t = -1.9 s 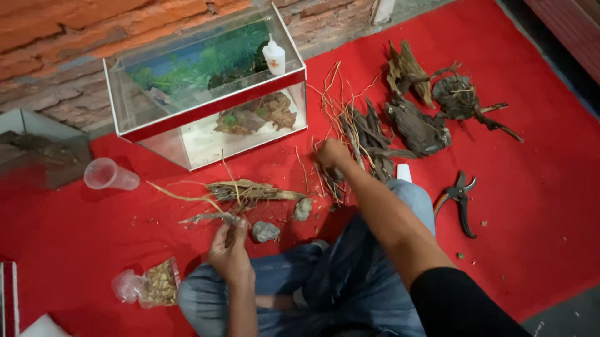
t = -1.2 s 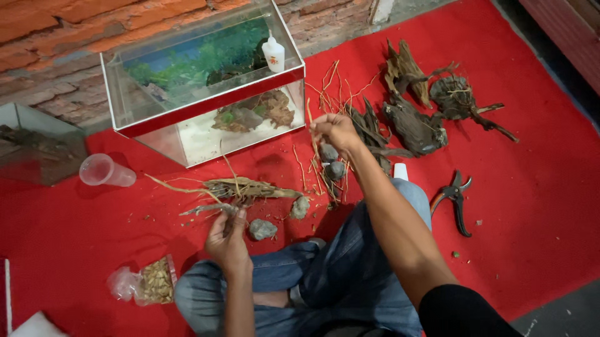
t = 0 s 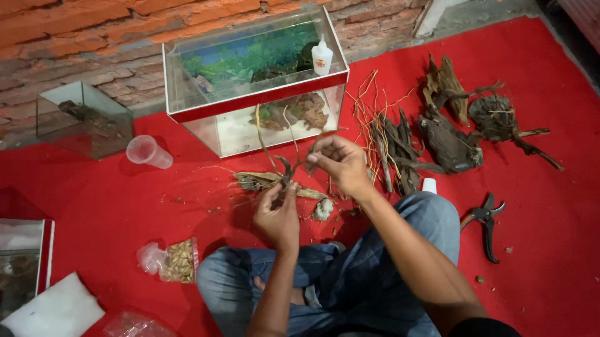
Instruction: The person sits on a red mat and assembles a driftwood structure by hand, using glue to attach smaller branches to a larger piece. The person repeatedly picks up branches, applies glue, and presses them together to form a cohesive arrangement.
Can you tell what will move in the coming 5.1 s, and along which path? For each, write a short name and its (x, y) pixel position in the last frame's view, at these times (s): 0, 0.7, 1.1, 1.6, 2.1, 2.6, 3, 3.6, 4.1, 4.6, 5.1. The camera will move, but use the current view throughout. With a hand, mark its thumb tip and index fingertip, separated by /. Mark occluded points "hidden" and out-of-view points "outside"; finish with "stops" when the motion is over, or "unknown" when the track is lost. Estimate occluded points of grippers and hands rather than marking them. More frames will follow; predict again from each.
dark driftwood stick with pale branches: (287, 175) (284, 175) (281, 174) (286, 173) (283, 171) (262, 170) (265, 173) (239, 182) (250, 201) (270, 196) (279, 175)
thin curved tan twig: (307, 161) (306, 161) (305, 161) (304, 164) (305, 165) (300, 149) (299, 156) (272, 156) (246, 161) (284, 159) (314, 166)
left hand: (299, 183)/(283, 184) (291, 187)/(277, 186) (287, 186)/(272, 185) (286, 187)/(276, 183) (286, 187)/(273, 185) (265, 185)/(254, 187) (268, 188)/(255, 187) (249, 200)/(252, 197) (263, 218)/(262, 207) (282, 207)/(274, 191) (281, 187)/(271, 183)
right hand: (310, 157)/(311, 150) (307, 162)/(311, 155) (306, 165)/(310, 159) (305, 164)/(310, 158) (305, 165)/(310, 158) (306, 176)/(304, 161) (272, 196)/(272, 185) (300, 201)/(303, 199) (301, 202)/(301, 199) (300, 207)/(300, 204) (292, 194)/(295, 182)

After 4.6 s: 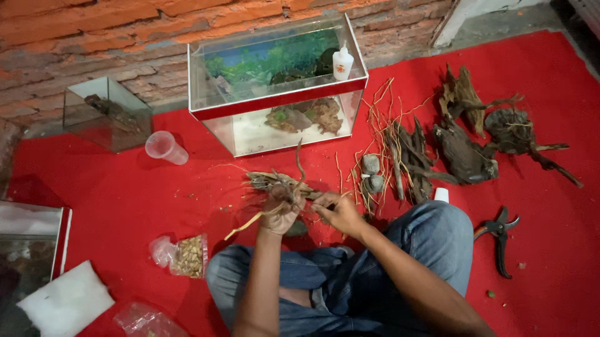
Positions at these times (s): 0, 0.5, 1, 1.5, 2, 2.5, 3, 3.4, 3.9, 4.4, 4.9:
dark driftwood stick with pale branches: (284, 197) (294, 177) (305, 176) (308, 173) (310, 173) (306, 174) (309, 174) (310, 173) (313, 172) stops
thin curved tan twig: (299, 161) (331, 169) (340, 170) (340, 148) (339, 144) (329, 144) (338, 146) stops
left hand: (295, 208)/(288, 192) (297, 188)/(286, 184) (305, 191)/(294, 189) (307, 189)/(299, 189) (309, 190)/(301, 189) (305, 191)/(300, 188) (306, 193)/(300, 188) (309, 192)/(302, 190) (312, 190)/(304, 188) stops
right hand: (313, 209)/(313, 206) (308, 195)/(311, 184) (308, 183)/(310, 188) (311, 182)/(311, 179) (312, 182)/(312, 179) (308, 183)/(310, 182) (310, 184)/(312, 176) (310, 180)/(313, 175) (313, 178)/(315, 175) (319, 176)/(316, 174) (318, 176)/(317, 173)

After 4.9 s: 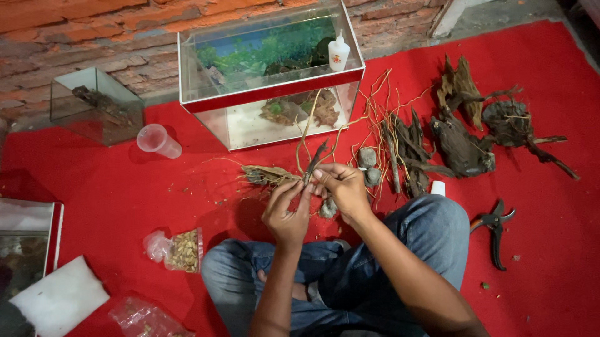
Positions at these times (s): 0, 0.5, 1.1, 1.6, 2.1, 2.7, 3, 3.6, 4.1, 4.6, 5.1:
dark driftwood stick with pale branches: (312, 166) (314, 166) (313, 164) (315, 166) (317, 167) (319, 167) (318, 167) (315, 173) (315, 176) stops
thin curved tan twig: (338, 137) (341, 137) (341, 138) (345, 140) (346, 144) (350, 147) (348, 149) (349, 153) (352, 157) stops
right hand: (315, 171)/(314, 167) (316, 172)/(316, 168) (315, 172)/(317, 165) (317, 174)/(318, 162) (319, 177)/(319, 168) (320, 178)/(321, 167) (319, 180)/(319, 170) (317, 183)/(318, 171) (319, 187)/(319, 175) stops

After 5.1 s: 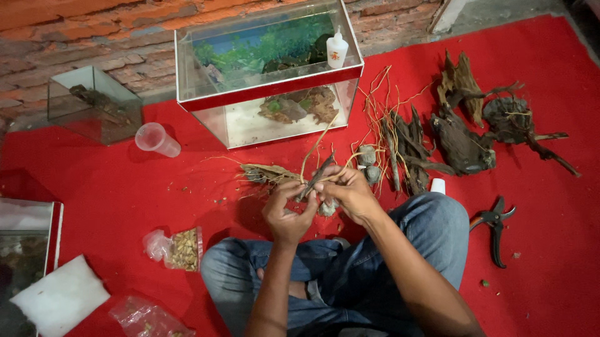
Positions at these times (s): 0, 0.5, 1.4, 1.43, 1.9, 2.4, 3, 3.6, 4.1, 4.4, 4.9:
dark driftwood stick with pale branches: (315, 177) (308, 172) (305, 180) (305, 180) (304, 180) (290, 173) (278, 166) (292, 160) stops
thin curved tan twig: (350, 159) (335, 160) hidden hidden hidden (318, 161) (312, 147) (322, 141) stops
small white glue bottle: (337, 51) (337, 51) (337, 51) (337, 51) (337, 51) (337, 51) (347, 40) (324, 159) stops
left hand: (313, 190)/(305, 188) (301, 188)/(297, 188) (302, 188)/(301, 188) (302, 188)/(301, 187) (300, 188)/(303, 184) (284, 183)/(282, 181) (274, 176)/(271, 176) (286, 170)/(286, 166) (290, 170)/(288, 166) stops
right hand: (318, 188)/(320, 177) (330, 185)/(336, 183) (307, 187)/(310, 180) (307, 186)/(310, 179) (306, 184)/(310, 177) (356, 75)/(371, 56) (332, 45)/(344, 33) (324, 168)/(321, 150) stops

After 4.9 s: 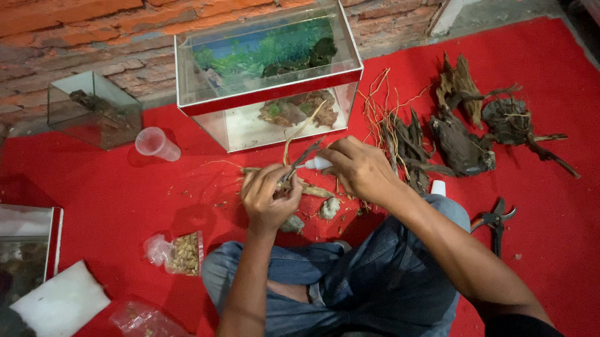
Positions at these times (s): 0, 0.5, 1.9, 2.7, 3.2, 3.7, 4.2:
small white glue bottle: (322, 163) (323, 162) (324, 165) (357, 164) (347, 164) (334, 167) (331, 168)
left hand: (293, 174)/(290, 168) (293, 174)/(291, 168) (294, 174)/(294, 171) (293, 181)/(290, 182) (296, 178)/(294, 177) (298, 174)/(295, 172) (298, 174)/(297, 172)
right hand: (323, 171)/(320, 156) (324, 171)/(321, 155) (325, 174)/(322, 158) (356, 171)/(351, 153) (347, 175)/(346, 155) (336, 176)/(332, 157) (332, 176)/(328, 158)

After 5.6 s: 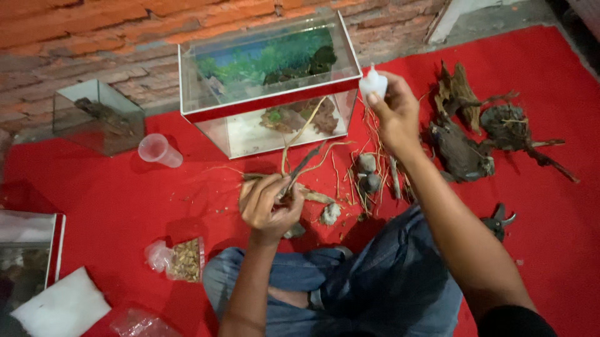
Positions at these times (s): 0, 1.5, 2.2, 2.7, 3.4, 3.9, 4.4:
dark driftwood stick with pale branches: (297, 169) (294, 172) (281, 172) (284, 173) (283, 176) (283, 171) (295, 160)
thin curved tan twig: (327, 151) (326, 151) (311, 153) (313, 156) (314, 156) (315, 150) (329, 140)
small white glue bottle: (372, 86) (335, 64) stops
left hand: (295, 182)/(289, 179) (288, 183)/(284, 182) (277, 186)/(270, 184) (280, 186)/(275, 186) (282, 188)/(275, 188) (281, 183)/(275, 182) (287, 175)/(283, 177)
right hand: (368, 95)/(376, 74) (327, 82)/(340, 46) (367, 130)/(365, 130) (347, 202)/(352, 195) (340, 212)/(342, 210) (330, 237)/(334, 240) (322, 220)/(325, 226)

